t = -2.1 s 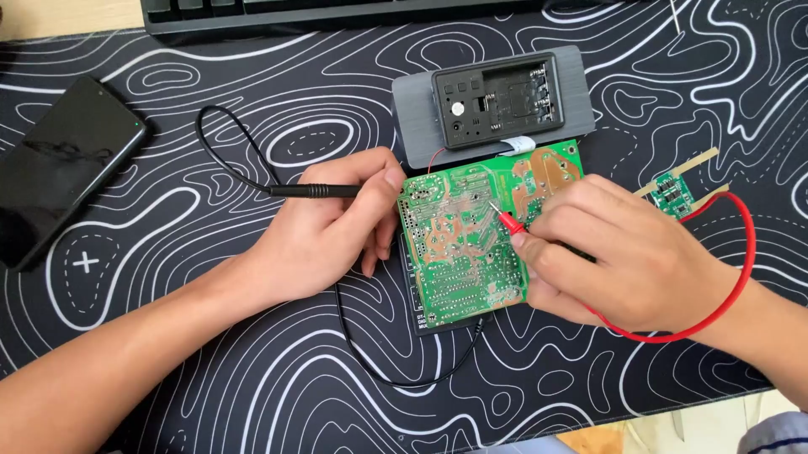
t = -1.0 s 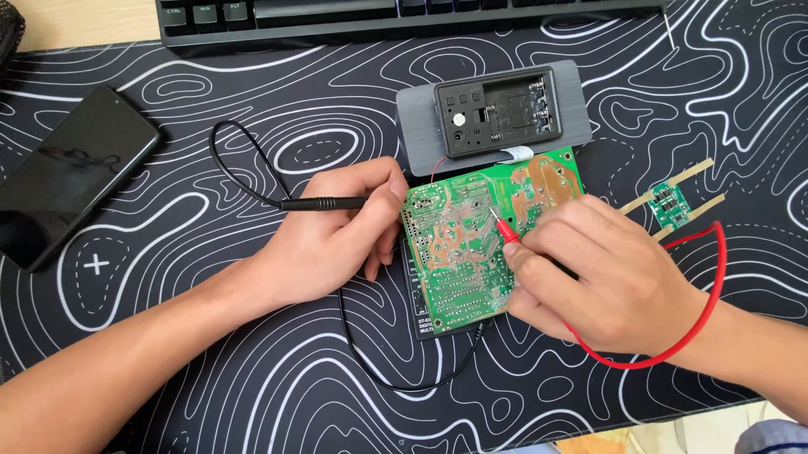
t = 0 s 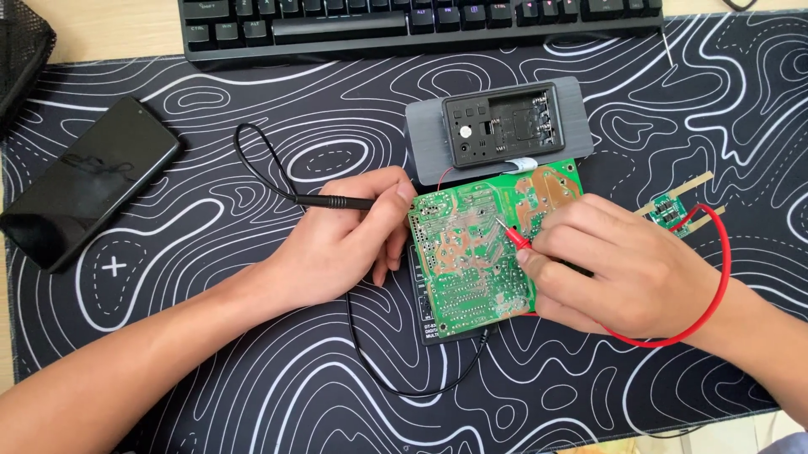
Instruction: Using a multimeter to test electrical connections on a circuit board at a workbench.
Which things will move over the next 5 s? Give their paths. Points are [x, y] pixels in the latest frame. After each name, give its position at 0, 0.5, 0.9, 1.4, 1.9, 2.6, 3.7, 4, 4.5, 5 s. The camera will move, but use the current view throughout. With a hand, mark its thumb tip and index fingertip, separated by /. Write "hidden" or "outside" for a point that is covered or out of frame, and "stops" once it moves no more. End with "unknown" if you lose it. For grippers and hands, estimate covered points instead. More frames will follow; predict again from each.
red multimeter probe: [553, 272] [552, 275] [551, 277] [551, 279] [550, 276] [547, 281] [542, 288] [543, 289] [548, 284] [551, 324]
left hand: [412, 186]/[399, 237] [412, 188]/[399, 236] [410, 187]/[398, 237] [411, 188]/[397, 238] [411, 187]/[399, 236] [407, 191]/[400, 234] [399, 199]/[393, 234] [400, 198]/[394, 235] [405, 196]/[395, 237] [411, 183]/[400, 232]
right hand: [523, 268]/[538, 266] [521, 275]/[536, 266] [521, 269]/[544, 273] [523, 272]/[542, 271] [519, 272]/[538, 271] [518, 277]/[531, 269] [521, 265]/[526, 269] [518, 265]/[530, 273] [534, 263]/[536, 275] [537, 317]/[526, 320]

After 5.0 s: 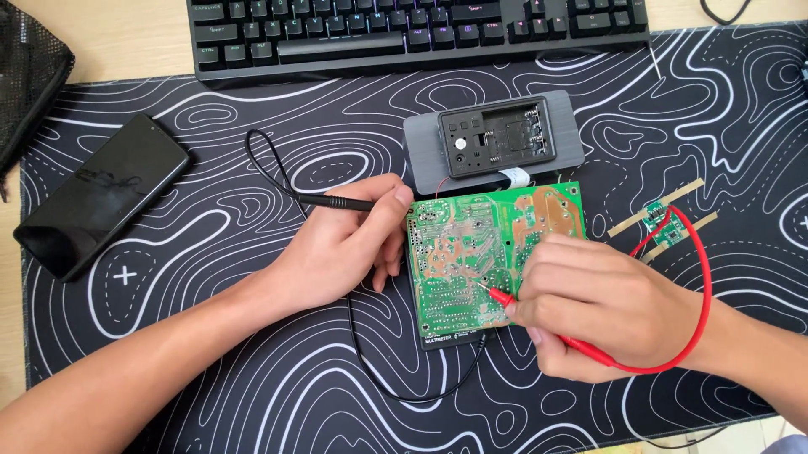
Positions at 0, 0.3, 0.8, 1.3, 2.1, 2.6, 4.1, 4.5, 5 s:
red multimeter probe: [545, 327] [541, 322] [533, 301] [541, 291] [534, 298] [534, 300] [539, 309] [541, 310] [555, 300]
right hand: [531, 320]/[521, 323] [520, 318]/[511, 319] [508, 307]/[496, 290] [516, 294]/[503, 285] [511, 301]/[495, 290] [509, 303]/[498, 294] [512, 311]/[501, 304] [515, 309]/[504, 307] [524, 300]/[519, 299]

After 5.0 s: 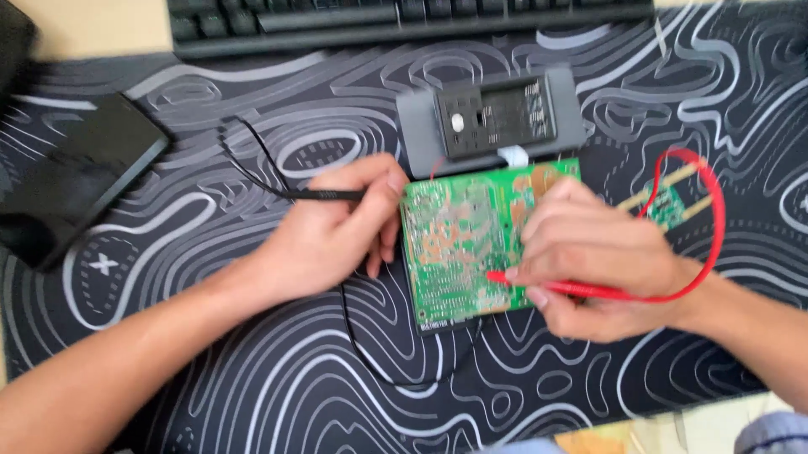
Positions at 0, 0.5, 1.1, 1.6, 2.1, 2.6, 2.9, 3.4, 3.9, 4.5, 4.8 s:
red multimeter probe: [555, 286] [580, 241] [584, 225] [587, 221] [590, 221] [590, 220] [589, 218] [590, 207] [590, 211] [592, 207] [592, 214]
right hand: [523, 286]/[519, 286] [541, 230]/[539, 233] [553, 222]/[541, 216] [555, 219]/[544, 215] [556, 219]/[545, 218] [555, 218]/[543, 214] [554, 217]/[541, 213] [555, 199]/[539, 200] [553, 199]/[539, 203] [558, 193]/[544, 199] [558, 201]/[540, 202]

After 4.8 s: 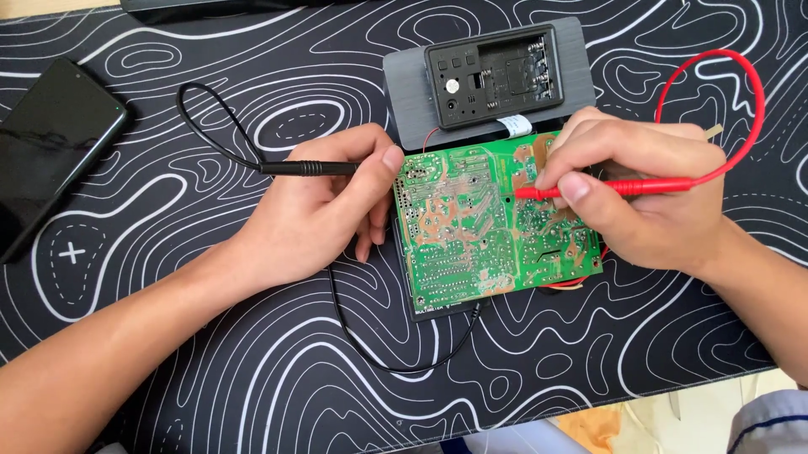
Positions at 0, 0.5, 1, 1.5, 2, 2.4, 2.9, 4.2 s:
right hand: [563, 176]/[544, 177] [559, 178]/[544, 181] [556, 187]/[540, 186] [560, 178]/[543, 181] [560, 177]/[541, 183] [558, 177]/[541, 183] [559, 177]/[541, 183] [554, 193]/[536, 193]

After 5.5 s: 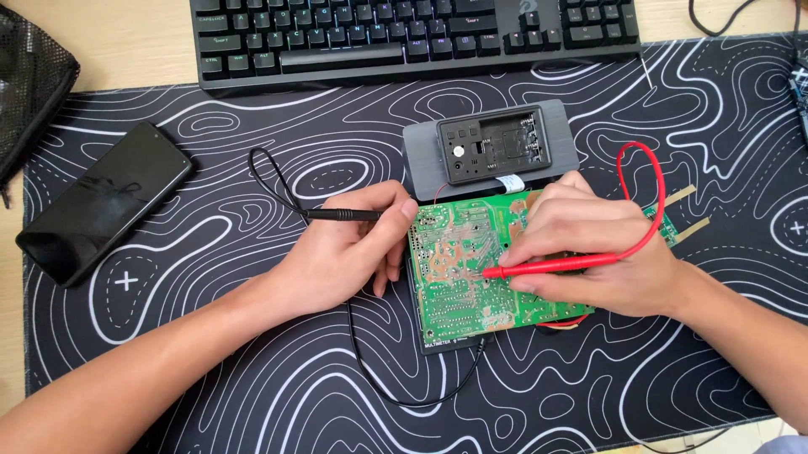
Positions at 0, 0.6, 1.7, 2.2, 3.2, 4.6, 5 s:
red multimeter probe: [550, 266] [564, 248] [561, 251] [558, 249] stops
right hand: [516, 289]/[506, 265] [520, 263]/[521, 245] [519, 266]/[518, 252] [517, 266]/[517, 249] stops

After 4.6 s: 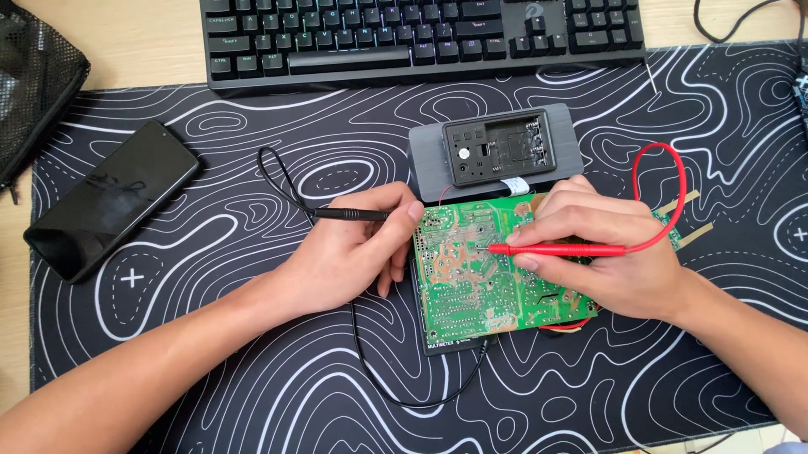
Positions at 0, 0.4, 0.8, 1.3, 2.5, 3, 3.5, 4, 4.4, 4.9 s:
red multimeter probe: [557, 250] [558, 255] [570, 250] [573, 248] [576, 251] [566, 251] stops

